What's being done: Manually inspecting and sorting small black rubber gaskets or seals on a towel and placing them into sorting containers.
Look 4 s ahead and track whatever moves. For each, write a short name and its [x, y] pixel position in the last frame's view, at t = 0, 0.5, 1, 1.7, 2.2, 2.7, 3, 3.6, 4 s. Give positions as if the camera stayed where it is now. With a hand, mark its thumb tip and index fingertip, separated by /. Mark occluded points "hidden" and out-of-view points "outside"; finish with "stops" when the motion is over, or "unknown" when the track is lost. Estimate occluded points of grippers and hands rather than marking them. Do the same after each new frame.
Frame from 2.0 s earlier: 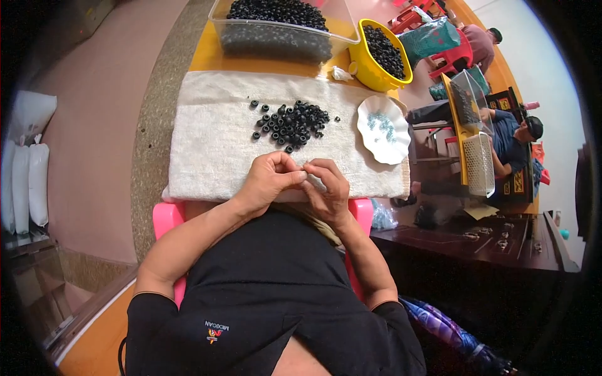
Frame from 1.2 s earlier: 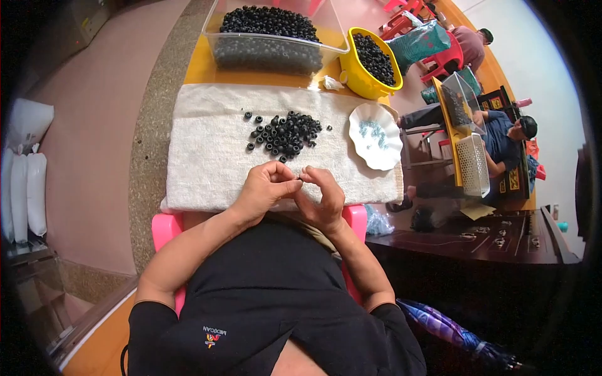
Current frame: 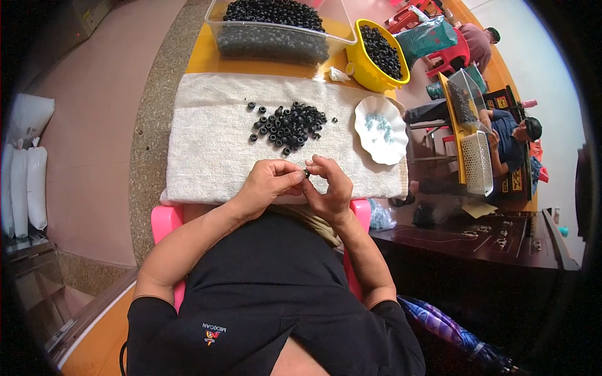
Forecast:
black rubber ring seal: [307, 173] [319, 158] hidden hidden hidden hidden hidden hidden hidden
black rubber ring seal: hidden hidden hidden hidden hidden [307, 145] [313, 143] [301, 172] [297, 175]
small black rubber plug: [334, 120] [334, 120] [334, 120] [334, 120] [329, 131] [329, 133] stops
right hand: [305, 176]/[316, 156] [319, 162]/[323, 150] [404, 66]/[408, 59] [340, 126]/[338, 118] [333, 135]/[331, 131] [303, 153]/[303, 141] [311, 152]/[314, 140] [301, 181]/[301, 166] [300, 182]/[302, 170]

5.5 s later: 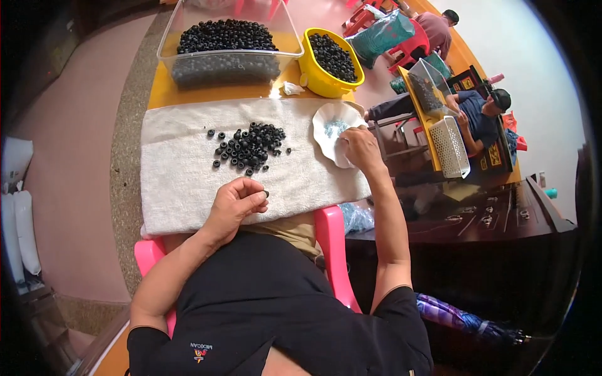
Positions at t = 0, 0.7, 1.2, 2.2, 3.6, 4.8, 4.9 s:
right hand: [349, 141]/[342, 137] [345, 139]/[345, 139] [352, 136]/[351, 131] [274, 192]/[270, 187] [272, 191]/[270, 196] [281, 171]/[278, 166] [278, 177]/[275, 170]

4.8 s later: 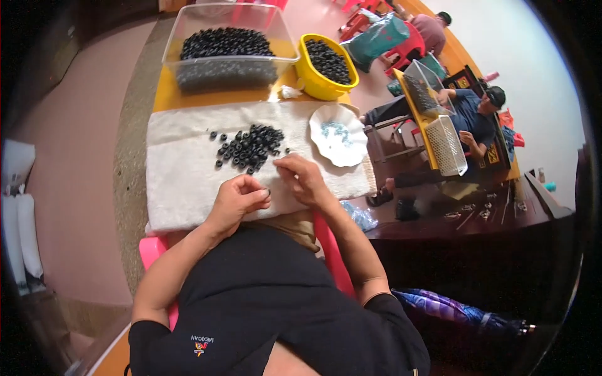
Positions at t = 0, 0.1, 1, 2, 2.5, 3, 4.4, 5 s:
right hand: [282, 170]/[278, 165] [278, 175]/[276, 169] [271, 191]/[272, 186] [275, 197]/[271, 191] [278, 196]/[274, 194] [274, 201]/[270, 197] [266, 202]/[268, 191] [269, 204]/[267, 182]

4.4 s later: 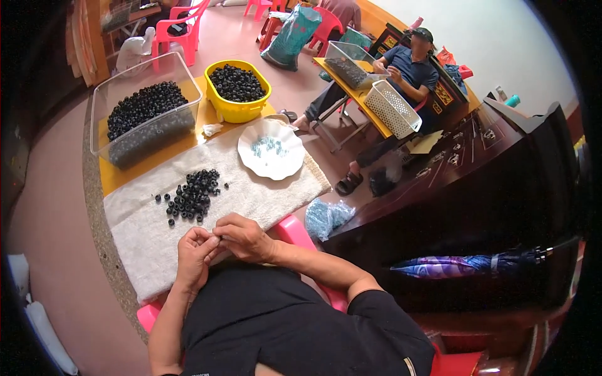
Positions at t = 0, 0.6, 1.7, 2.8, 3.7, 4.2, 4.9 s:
black rubber ring seal: [219, 238] [221, 238] [239, 202] [237, 196] hidden hidden hidden
left hand: [216, 236]/[210, 237] [217, 237]/[210, 238] [217, 234]/[218, 233] [218, 234]/[219, 234] [224, 242]/[225, 239] [229, 249]/[231, 245] [225, 242]/[228, 240]
right hand: [222, 241]/[218, 231] [225, 242]/[212, 225] [237, 209]/[242, 177] [237, 200]/[238, 185] [256, 120]/[254, 111] [259, 95]/[259, 88] [232, 193]/[227, 184]

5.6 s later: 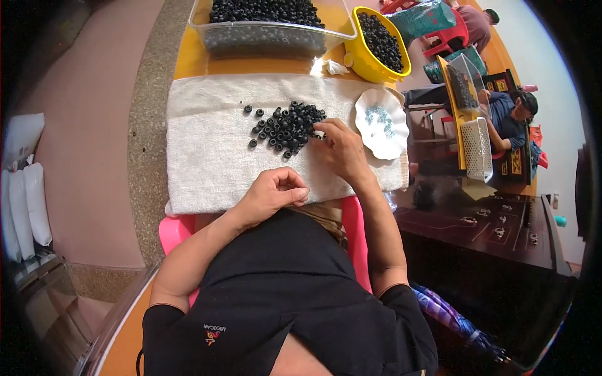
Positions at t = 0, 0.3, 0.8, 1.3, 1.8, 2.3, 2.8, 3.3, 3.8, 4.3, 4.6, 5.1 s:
black rubber ring seal: hidden hidden hidden [303, 170] [300, 175] [295, 176] [301, 182] [300, 181] [304, 184] [302, 187] [308, 186] [302, 182]
left hand: [306, 191]/[305, 189] [306, 190]/[304, 189] [303, 188]/[304, 187] [298, 173]/[299, 171] [293, 172]/[295, 172] [288, 170]/[290, 168] [297, 179]/[293, 174] [293, 181]/[292, 172] [299, 183]/[297, 173] stops
right hand: [317, 142]/[318, 128] [314, 139]/[313, 125] [314, 139]/[312, 132] [306, 176]/[304, 168] [301, 182]/[300, 170] [297, 189]/[299, 173] [301, 191]/[298, 179] [304, 188]/[305, 177] [302, 193]/[298, 174] [302, 195]/[303, 175] [304, 195]/[306, 178] [378, 145]/[377, 137]

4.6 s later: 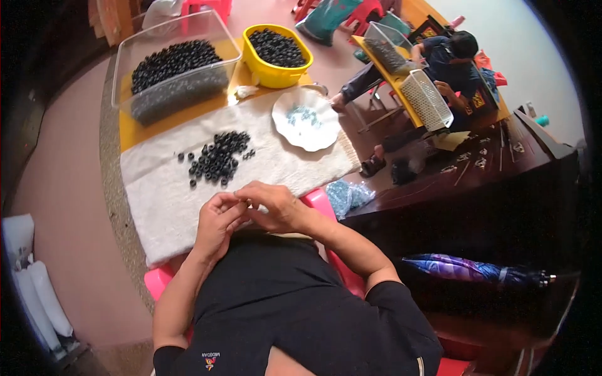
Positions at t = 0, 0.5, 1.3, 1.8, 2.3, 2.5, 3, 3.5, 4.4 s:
left hand: [241, 202]/[239, 199] [239, 203]/[236, 200] [239, 204]/[234, 197] [239, 204]/[235, 197] [240, 203]/[236, 198] [241, 204]/[236, 198] [240, 203]/[236, 198] [243, 203]/[247, 201] [243, 204]/[251, 206]
right hand: [248, 212]/[238, 195] [306, 141]/[302, 134] [307, 134]/[300, 132] [305, 131]/[305, 129] [306, 127]/[306, 125] [307, 124]/[308, 121] [308, 123]/[309, 121] [280, 155]/[276, 152] [253, 209]/[249, 200]

